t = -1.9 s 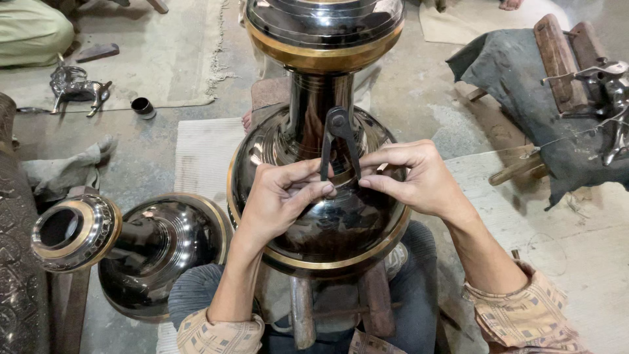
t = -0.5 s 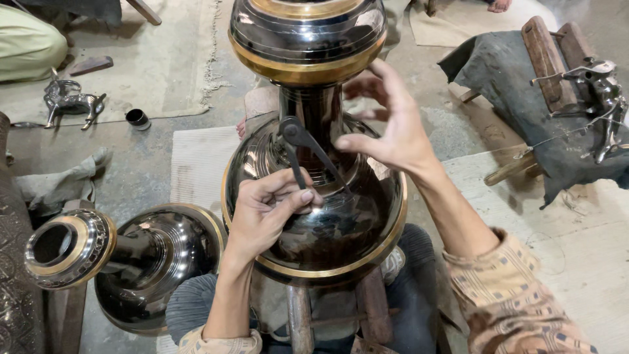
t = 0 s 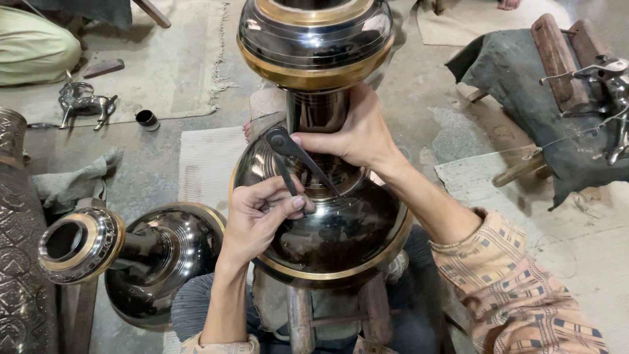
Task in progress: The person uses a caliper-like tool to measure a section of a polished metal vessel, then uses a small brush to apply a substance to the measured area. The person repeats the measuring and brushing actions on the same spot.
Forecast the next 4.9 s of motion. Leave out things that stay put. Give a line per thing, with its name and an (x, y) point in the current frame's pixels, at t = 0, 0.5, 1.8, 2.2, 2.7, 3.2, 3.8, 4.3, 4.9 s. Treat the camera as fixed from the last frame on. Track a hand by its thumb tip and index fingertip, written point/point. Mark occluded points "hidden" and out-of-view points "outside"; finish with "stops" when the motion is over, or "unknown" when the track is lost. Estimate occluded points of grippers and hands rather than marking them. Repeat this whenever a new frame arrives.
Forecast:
black metal divider calipers: (293, 160) (331, 147) (342, 149) (351, 151) (353, 149) (352, 148) (340, 158) (271, 162) (266, 162)
left hand: (299, 198)/(303, 188) (327, 192)/(332, 177) (331, 193)/(336, 172) (334, 190)/(339, 166) (335, 190)/(340, 164) (335, 190)/(340, 164) (331, 195)/(338, 174) (288, 198)/(290, 188) (282, 200)/(285, 189)
right hand: (301, 144)/(316, 81) (365, 157)/(361, 138) (368, 182)/(362, 167) (368, 182)/(363, 168) (368, 181)/(364, 167) (368, 178)/(365, 161) (364, 149)/(366, 60) (289, 120)/(300, 80) (439, 184)/(453, 160)

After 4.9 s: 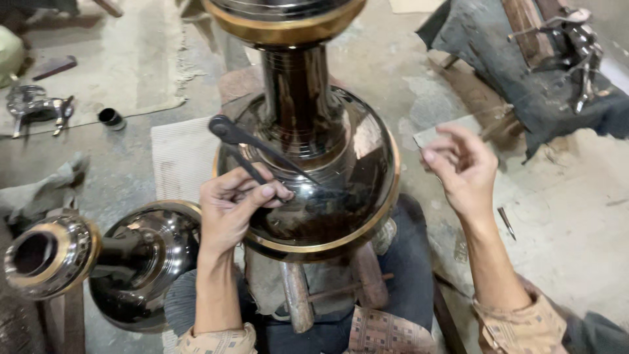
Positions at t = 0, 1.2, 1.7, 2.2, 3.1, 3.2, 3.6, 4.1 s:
black metal divider calipers: (248, 148) (182, 290) (224, 322) (230, 328) (219, 323) stops
dark-handled fine-tipped marking tool: (450, 286) (389, 196) (370, 179) (376, 184) stops
left hand: (269, 187)/(271, 175) (198, 312)/(201, 302) (241, 335)/(240, 333) (237, 336)/(228, 340) (295, 256)/(268, 250) (296, 257)/(271, 252) stops
right hand: (427, 156)/(440, 129) (377, 209)/(386, 172) (344, 187)/(360, 147) (335, 191)/(336, 179) (333, 192)/(332, 190) (331, 191)/(331, 191) (332, 192)/(333, 192) (335, 194)/(336, 194)

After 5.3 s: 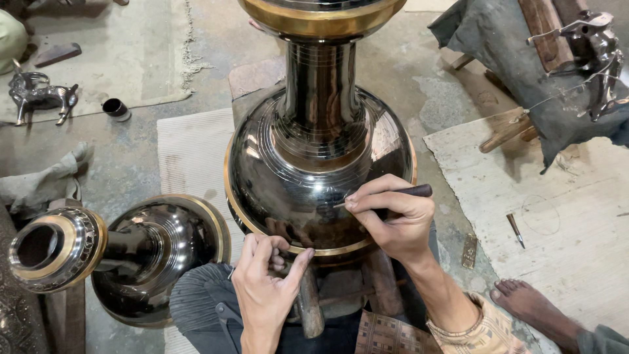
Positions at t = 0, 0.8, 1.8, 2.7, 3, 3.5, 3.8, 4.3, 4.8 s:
black metal divider calipers: (227, 320) (227, 320) (227, 320) (227, 320) (227, 320) (227, 320) (224, 319) (221, 318) (237, 328)
dark-handled fine-tipped marking tool: (388, 197) (388, 207) (389, 216) (389, 232) (388, 236) (388, 241) (399, 237) (424, 288) (419, 302)
left hand: (310, 252)/(285, 248) (310, 251)/(285, 247) (309, 251)/(286, 247) (310, 251)/(287, 250) (309, 253)/(286, 251) (309, 252)/(286, 251) (252, 269)/(238, 277) (230, 319)/(204, 323) (238, 343)/(226, 339)
right hand: (351, 204)/(354, 206) (353, 213)/(356, 219) (353, 221)/(359, 226) (359, 234)/(361, 242) (354, 241)/(359, 247) (351, 244)/(358, 251) (369, 245)/(376, 252) (413, 296)/(416, 288) (410, 301)/(416, 279)

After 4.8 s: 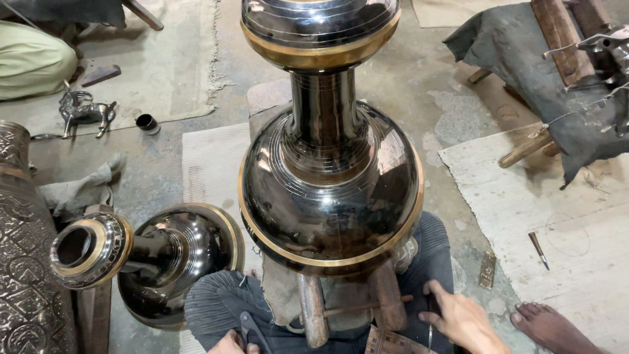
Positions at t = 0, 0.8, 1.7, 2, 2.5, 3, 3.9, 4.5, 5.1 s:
black metal divider calipers: (252, 332) (350, 278) (396, 202) (397, 188) (380, 184) (363, 182) (355, 180) (368, 170) (336, 167)
left hand: (252, 347)/(240, 343) (331, 275)/(325, 274) (307, 187)/(296, 172) (349, 215)/(295, 159) (354, 197)/(282, 161) (353, 197)/(278, 162) (352, 199)/(279, 161) (354, 221)/(297, 195) (353, 236)/(326, 210)
right hand: (421, 313)/(428, 290) (371, 275)/(370, 258) (413, 209)/(403, 203) (420, 193)/(410, 174) (419, 192)/(383, 165) (416, 189)/(366, 160) (407, 189)/(359, 163) (406, 196)/(347, 162) (375, 178)/(317, 160)

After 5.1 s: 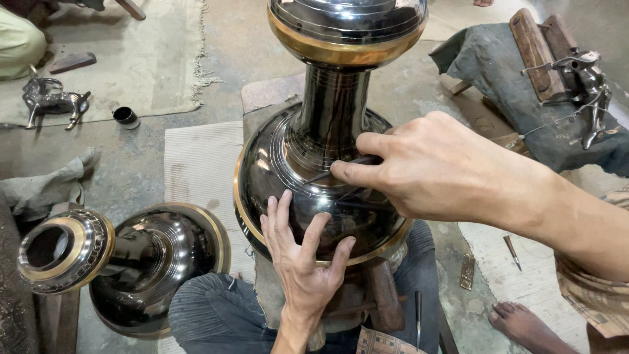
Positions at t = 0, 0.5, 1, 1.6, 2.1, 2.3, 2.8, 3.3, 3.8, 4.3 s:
black metal divider calipers: (362, 172) hidden hidden hidden (303, 191) (304, 190) (304, 189) (304, 190) hidden hidden
left hand: (354, 240)/(328, 212) (370, 242)/(348, 199) (371, 239)/(344, 197) (373, 239)/(346, 196) (372, 241)/(347, 196) (371, 242)/(347, 197) (370, 243)/(347, 197) (371, 244)/(348, 198) (295, 236)/(292, 223) (313, 234)/(294, 214)
right hand: (387, 183)/(329, 162) (385, 187)/(331, 170) (353, 185)/(307, 175) (332, 171)/(329, 158) (331, 165)/(344, 154) (331, 166)/(343, 156) (332, 162)/(344, 154) (333, 163)/(343, 156) (347, 189)/(350, 181) (355, 226)/(379, 188)

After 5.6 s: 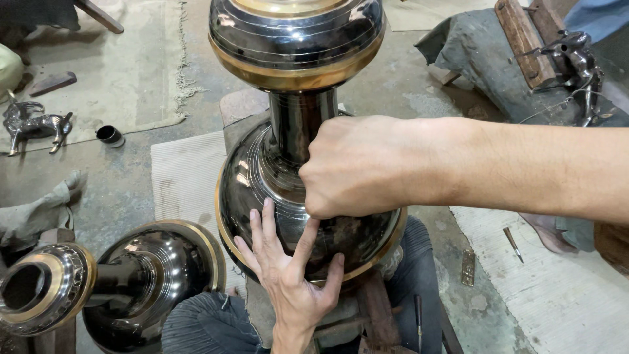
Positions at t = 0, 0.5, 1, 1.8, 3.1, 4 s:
black metal divider calipers: hidden hidden hidden (408, 225) (365, 213) (357, 208)
left hand: (340, 255)/(319, 215) (341, 256)/(318, 214) (339, 257)/(317, 216) (342, 113)/(328, 74) (358, 259)/(343, 220) (359, 258)/(343, 220)
right hand: (336, 201)/(341, 191) (335, 191)/(340, 186) (331, 197)/(337, 188) (428, 272)/(387, 214) (393, 230)/(356, 195) (378, 230)/(345, 193)

